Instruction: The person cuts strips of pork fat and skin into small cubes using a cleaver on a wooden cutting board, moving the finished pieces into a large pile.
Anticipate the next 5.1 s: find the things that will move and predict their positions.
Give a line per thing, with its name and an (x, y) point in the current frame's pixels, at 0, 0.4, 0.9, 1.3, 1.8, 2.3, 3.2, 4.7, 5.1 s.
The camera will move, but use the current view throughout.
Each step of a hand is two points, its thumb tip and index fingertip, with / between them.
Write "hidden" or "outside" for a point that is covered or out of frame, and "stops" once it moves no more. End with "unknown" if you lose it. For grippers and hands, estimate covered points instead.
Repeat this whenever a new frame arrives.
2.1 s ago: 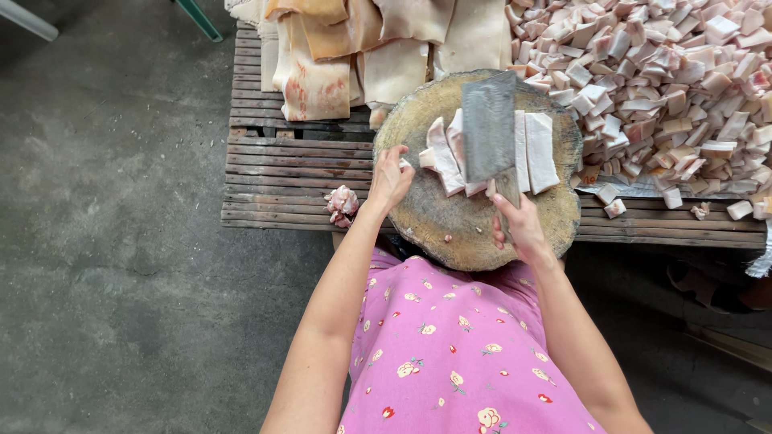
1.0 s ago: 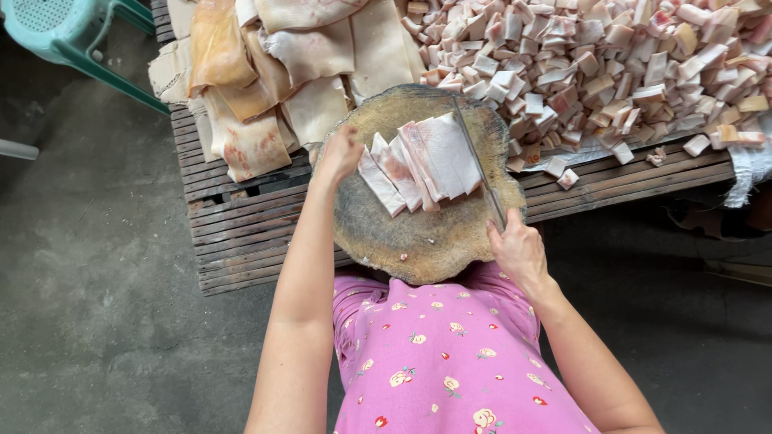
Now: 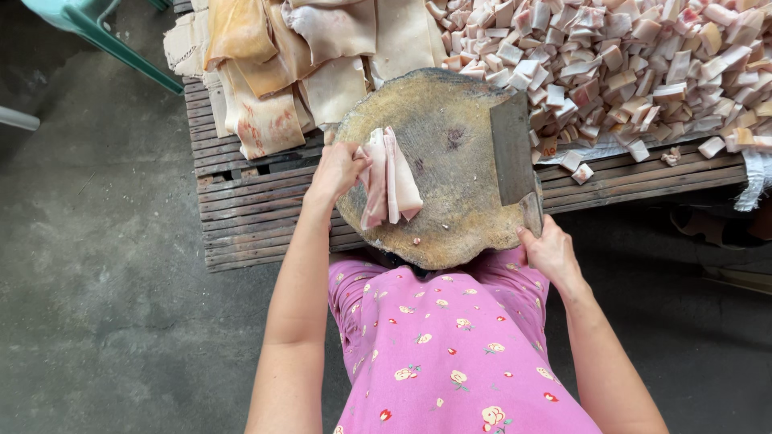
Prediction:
metal cleaver: (514, 154) (516, 157) (534, 92) (488, 125) (472, 131) (482, 99) (476, 109) (496, 139) (504, 61)
pork fat strip: (376, 175) (469, 107) (454, 151) (449, 154) (459, 157) (457, 160) (441, 165) hidden hidden
pork fat strip: (405, 181) (405, 181) (405, 181) (405, 181) (405, 181) (405, 181) (405, 181) (455, 138) (444, 140)
pork fat strip: (372, 182) (374, 174) (380, 156) stops
pork fat strip: (367, 189) (366, 180) (364, 162) stops
left hand: (370, 159)/(364, 163) (456, 99)/(459, 87) (432, 156)/(425, 147) (424, 159)/(420, 154) (438, 158)/(430, 157) (443, 160)/(437, 159) (440, 163)/(435, 158) (426, 157)/(415, 147) (415, 156)/(406, 151)
right hand: (519, 226)/(527, 226) (519, 229)/(527, 235) (532, 194)/(546, 190) (498, 191)/(512, 194) (488, 193)/(505, 190) (488, 188)/(504, 189) (490, 188)/(501, 189) (504, 207)/(519, 210) (508, 169)/(521, 164)

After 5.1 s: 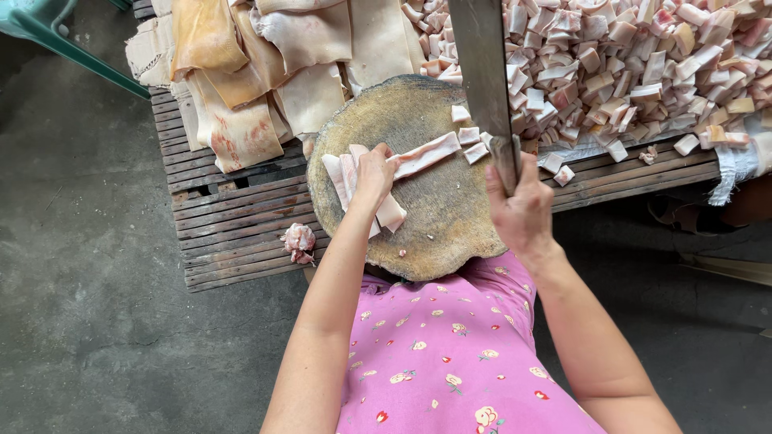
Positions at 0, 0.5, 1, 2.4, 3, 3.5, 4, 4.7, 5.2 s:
metal cleaver: (484, 66) (467, 74) (450, 132) (450, 100) (426, 137) (502, 131) (495, 130) (527, 116) (473, 161)
pork fat strip: (425, 156) (424, 155) (420, 167) (424, 173) (423, 181) hidden hidden hidden hidden
handful of pork fat cubes: (472, 136) (472, 136) (472, 136) (472, 136) (472, 136) (481, 143) (541, 74) hidden hidden
left hand: (399, 161)/(389, 156) (402, 160)/(393, 156) (401, 166)/(395, 161) (418, 175)/(414, 163) (424, 186)/(418, 176) (457, 175)/(431, 136) (478, 149)/(469, 105) (448, 33)/outside outside
right hand: (491, 176)/(505, 170) (486, 175)/(500, 171) (475, 198)/(489, 198) (474, 200)/(489, 197) (451, 202)/(466, 202) (508, 202)/(525, 203) (493, 205)/(497, 204) (520, 200)/(524, 206) (486, 229)/(499, 224)

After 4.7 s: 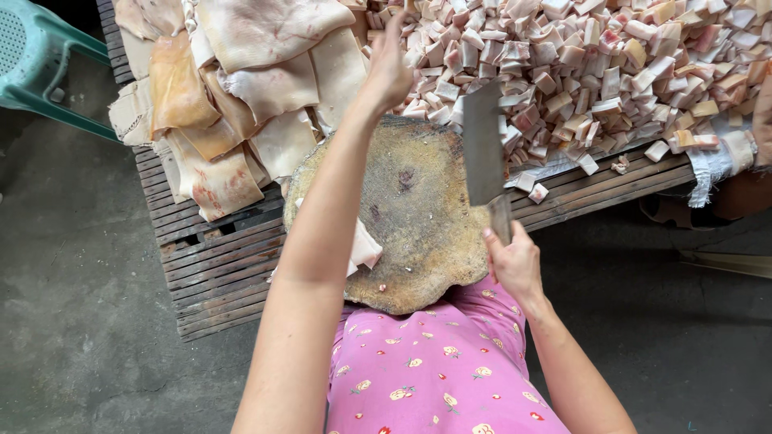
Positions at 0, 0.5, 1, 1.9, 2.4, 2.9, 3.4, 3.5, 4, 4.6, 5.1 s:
metal cleaver: (484, 149) (442, 194) (449, 189) (465, 184) (419, 159) (445, 101) (430, 135) (437, 105) (427, 142) (413, 157) (401, 190)
pork fat strip: (364, 247) (354, 243) (345, 238) (398, 194) (392, 196) (392, 199) (397, 202) (399, 204) (394, 208) (398, 210) (399, 215)
left hand: (400, 79)/(405, 18) outside (341, 204)/(328, 186) (387, 205)/(376, 194) (373, 200)/(371, 189) (375, 202)/(374, 194) (388, 202)/(388, 194) (391, 200)/(387, 192) (389, 203)/(388, 199) (395, 202)/(395, 198) (401, 204)/(394, 198)
right hand: (486, 231)/(493, 235) (461, 259)/(475, 252) (467, 256)/(482, 246) (481, 248)/(493, 240) (442, 217)/(456, 210) (452, 207)/(465, 203) (456, 218)/(471, 213) (456, 214)/(471, 205) (454, 221)/(468, 217) (445, 234)/(459, 233) (430, 253)/(448, 249)

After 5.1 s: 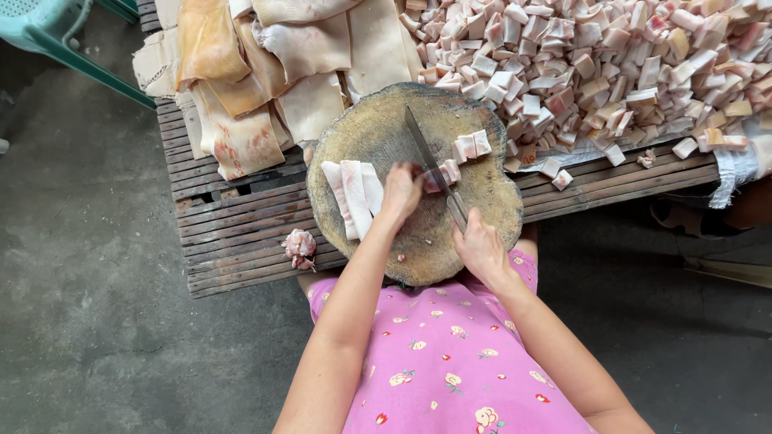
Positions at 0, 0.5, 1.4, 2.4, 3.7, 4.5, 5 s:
metal cleaver: (429, 159) (451, 125) (492, 151) (503, 147) (490, 155) (488, 158) (473, 99)
pork fat strip: (373, 193) (373, 193) (373, 193) hidden (378, 205) (435, 160) (433, 170)
left hand: (425, 176)/(418, 169) (407, 170)/(406, 149) (434, 154)/(418, 138) outside (366, 189)/(346, 168) (410, 136)/(411, 134) (406, 176)/(396, 164)
right hand: (453, 225)/(470, 223) (470, 204)/(479, 205) (495, 223)/(506, 221) (501, 220)/(513, 218) (499, 226)/(513, 224) (496, 225)/(512, 221) (492, 200)/(506, 188)

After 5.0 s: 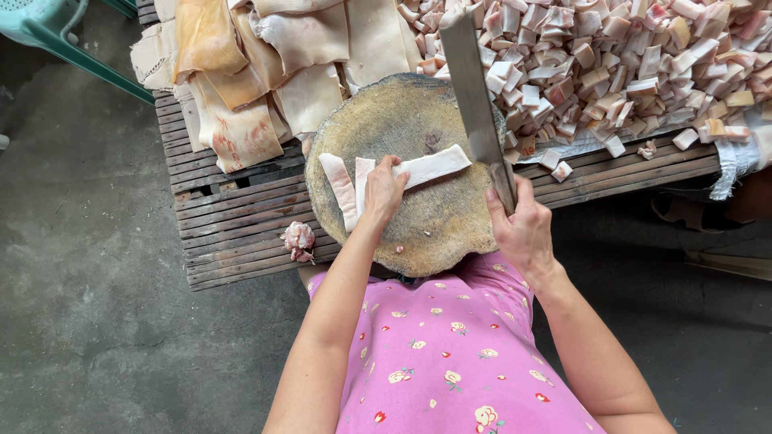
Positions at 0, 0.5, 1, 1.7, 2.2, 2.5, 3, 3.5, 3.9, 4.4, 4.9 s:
metal cleaver: (472, 94) (456, 127) (438, 133) (443, 135) (425, 157) (445, 157) (416, 155) (405, 101) (420, 190) (476, 140) (465, 132)
pork fat strip: (432, 166) (423, 171) (424, 167) (421, 174) (420, 181) (419, 175) (420, 175) (420, 175) hidden hidden hidden
pork fat strip: (364, 190) (364, 190) (364, 190) (364, 190) (364, 190) (364, 190) (364, 190) (364, 190) (363, 192) (390, 167) (392, 192)
left hand: (406, 174)/(396, 161) (403, 175)/(393, 161) (405, 175)/(396, 163) (411, 175)/(403, 164) (414, 174)/(405, 164) (410, 175)/(408, 163) (402, 173)/(397, 158) (407, 185)/(400, 166) (383, 210)/(359, 200) (399, 166)/(392, 146) (374, 200)/(367, 195)
right hand: (491, 196)/(505, 184) (477, 189)/(492, 190) (460, 199)/(475, 196) (467, 197)/(482, 197) (445, 211)/(462, 205) (461, 220)/(472, 224) (445, 217)/(458, 212) (432, 157)/(442, 159) (463, 243)/(475, 234) (489, 206)/(505, 206) (480, 204)/(493, 201)

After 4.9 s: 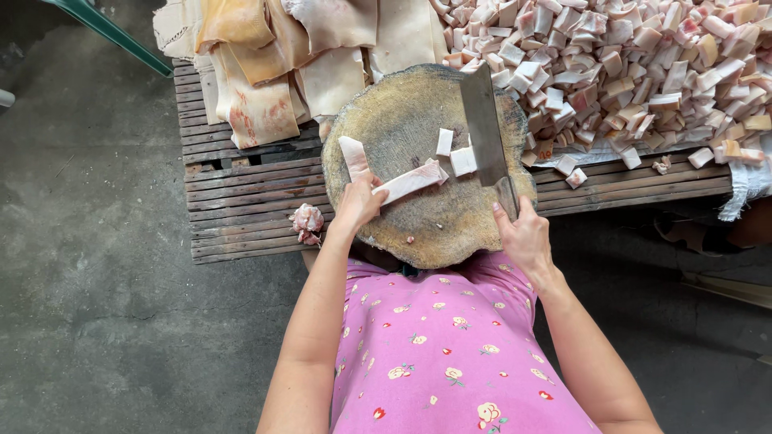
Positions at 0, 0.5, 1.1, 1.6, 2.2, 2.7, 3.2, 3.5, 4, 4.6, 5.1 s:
metal cleaver: (485, 130) (434, 167) (472, 125) (450, 128) (448, 134) (429, 135) (474, 62) (434, 142) (417, 150) (480, 120) (517, 146)
pork fat strip: (409, 183) (369, 191) (426, 158) (417, 164) (415, 167) (417, 167) (424, 166) (417, 167) (421, 170) hidden hidden
handful of pork fat cubes: (456, 156) (456, 156) (493, 136) (475, 136) (475, 136) (475, 136) (475, 136) (475, 136) (475, 136) (461, 147) (492, 127)
left hand: (385, 192)/(378, 187) (375, 187)/(373, 177) (399, 168)/(393, 164) (396, 173)/(390, 169) (400, 170)/(393, 165) (404, 170)/(400, 165) (414, 167)/(409, 160) (409, 167)/(405, 162) (399, 162)/(402, 154) (412, 175)/(407, 149) (494, 168)/(470, 109)
right hand: (494, 204)/(506, 202) (467, 225)/(480, 218) (490, 199)/(504, 199) (470, 192)/(484, 191) (469, 197)/(482, 195) (451, 196)/(467, 191) (471, 184)/(484, 178) (461, 209)/(476, 208) (441, 211)/(458, 211) (490, 194)/(494, 199) (506, 218)/(510, 220)

